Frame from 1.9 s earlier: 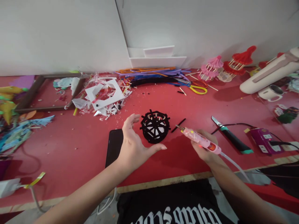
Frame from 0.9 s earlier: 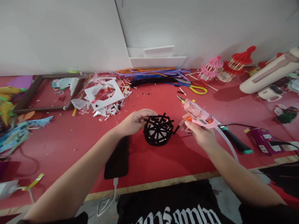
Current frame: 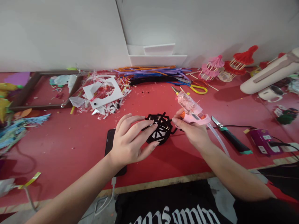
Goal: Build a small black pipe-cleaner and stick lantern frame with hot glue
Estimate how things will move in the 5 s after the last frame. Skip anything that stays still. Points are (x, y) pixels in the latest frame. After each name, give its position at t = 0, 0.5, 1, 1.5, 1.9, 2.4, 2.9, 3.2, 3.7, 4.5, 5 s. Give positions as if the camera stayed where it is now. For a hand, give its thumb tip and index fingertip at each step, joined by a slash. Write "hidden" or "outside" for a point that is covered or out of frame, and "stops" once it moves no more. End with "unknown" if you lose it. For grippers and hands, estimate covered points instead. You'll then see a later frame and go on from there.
pink hot glue gun: (192, 110) (199, 118) (199, 123) (198, 122) (197, 121) (197, 121) (197, 121) (198, 121) (198, 121) (186, 106) (182, 104)
left hand: (155, 141)/(158, 127) (157, 141)/(158, 126) (158, 141)/(159, 125) (158, 141)/(161, 126) (157, 142)/(159, 126) (158, 142)/(157, 126) (162, 143)/(161, 124) (170, 145)/(167, 123) (171, 145)/(168, 123) (141, 125)/(139, 132) (143, 127)/(140, 137)
right hand: (173, 119)/(176, 115) (190, 125)/(189, 124) (195, 131)/(191, 129) (194, 130)/(189, 129) (195, 130)/(194, 130) (195, 130)/(191, 129) (195, 130)/(188, 129) (194, 130)/(186, 128) (195, 128)/(189, 127) (188, 109)/(190, 112) (171, 118)/(175, 124)

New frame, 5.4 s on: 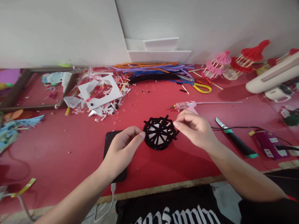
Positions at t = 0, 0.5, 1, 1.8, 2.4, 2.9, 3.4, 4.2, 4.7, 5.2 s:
black pipe-cleaner lantern frame: (158, 133) (158, 133) (159, 134) (156, 135) (162, 141) (159, 142) (160, 141) (159, 140) (160, 139) (161, 141)
pink hot glue gun: (186, 106) (186, 106) (186, 106) (208, 111) (207, 143) (209, 144) (209, 146) (211, 143) (210, 144) (202, 126)
left hand: (144, 132)/(141, 143) (143, 133)/(140, 144) (151, 146)/(145, 118) (162, 148)/(143, 123) (157, 149)/(155, 128) (157, 146)/(154, 128) (156, 146)/(154, 128) (154, 147)/(153, 128) (153, 148)/(151, 125) (156, 156)/(143, 131)
right hand: (174, 123)/(177, 129) (173, 124)/(177, 130) (195, 119)/(199, 115) (199, 122)/(204, 130) (205, 142)/(211, 147) (206, 141)/(215, 146) (207, 142)/(221, 147) (206, 141)/(216, 146) (207, 141)/(217, 147) unknown

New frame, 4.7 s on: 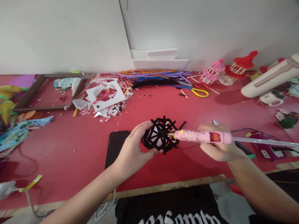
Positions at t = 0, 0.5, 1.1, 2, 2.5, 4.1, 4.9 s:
pink hot glue gun: (202, 136) (196, 123) (189, 108) (203, 98) (206, 97) (248, 67) (199, 133)
left hand: (154, 147)/(152, 125) (156, 154)/(145, 130) (227, 160)/(232, 164) (203, 140)/(201, 131) (199, 139)/(199, 123) (202, 127)/(184, 95) (161, 148)/(152, 127)

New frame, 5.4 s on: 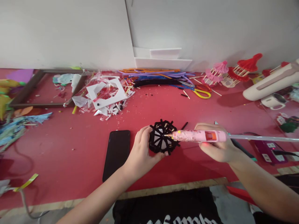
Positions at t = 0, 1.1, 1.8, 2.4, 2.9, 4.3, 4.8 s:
pink hot glue gun: (199, 136) (190, 110) stops
short black pipe-cleaner piece: (184, 126) (184, 126) (184, 134) (189, 132) (174, 131) (169, 134) (168, 134)
left hand: (164, 150)/(153, 129) (164, 150)/(154, 130) (135, 155)/(130, 120) (164, 137)/(163, 125) (155, 129)/(156, 128) (151, 136)/(148, 142) (152, 137)/(148, 143)
right hand: (201, 142)/(210, 144) (192, 114)/(195, 120) (188, 129)/(185, 132) (195, 122)/(191, 125) (180, 127)/(177, 126) (180, 133)/(183, 136) (179, 133)/(182, 137)

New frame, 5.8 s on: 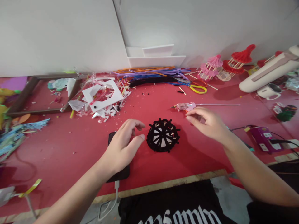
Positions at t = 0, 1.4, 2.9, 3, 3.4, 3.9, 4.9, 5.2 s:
black pipe-cleaner lantern frame: (163, 135) (155, 126) (156, 131) (156, 131) (158, 130) (157, 130) (153, 123) (154, 121)
pink hot glue gun: (186, 106) (206, 119) hidden hidden (201, 131) (198, 131) (200, 131) (199, 134)
left hand: (142, 133)/(144, 131) (158, 134)/(155, 116) (159, 139)/(157, 121) (159, 139)/(157, 120) (160, 142)/(155, 118) (161, 143)/(156, 119) (158, 135)/(136, 109) (154, 125)/(135, 108)
right hand: (189, 117)/(188, 117) (195, 120)/(195, 118) unknown

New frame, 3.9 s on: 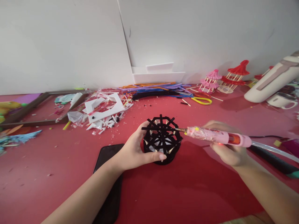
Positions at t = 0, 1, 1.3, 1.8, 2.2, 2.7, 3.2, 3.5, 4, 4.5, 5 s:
black pipe-cleaner lantern frame: (162, 139) (156, 130) (157, 129) (157, 130) (162, 128) (162, 130) stops
pink hot glue gun: (217, 136) (221, 135) (220, 139) (213, 150) (211, 149) (215, 148) (214, 145) (216, 142) (214, 140) stops
left hand: (167, 157)/(160, 127) (163, 147)/(136, 114) (158, 134)/(135, 114) (154, 135)/(142, 116) (155, 135)/(150, 123) (145, 133)/(140, 127) (140, 124)/(142, 113) (156, 137)/(140, 114) (158, 141)/(140, 114) (163, 159)/(140, 120) (181, 172)/(168, 133)
right hand: (209, 142)/(203, 139) (210, 137)/(205, 135) (208, 138)/(205, 135) (201, 146)/(200, 145) (202, 145)/(200, 144) (203, 143)/(203, 143) (205, 141)/(202, 141) (208, 140)/(204, 139) (209, 140)/(206, 140) (209, 139)/(207, 141) (209, 140)/(209, 142)

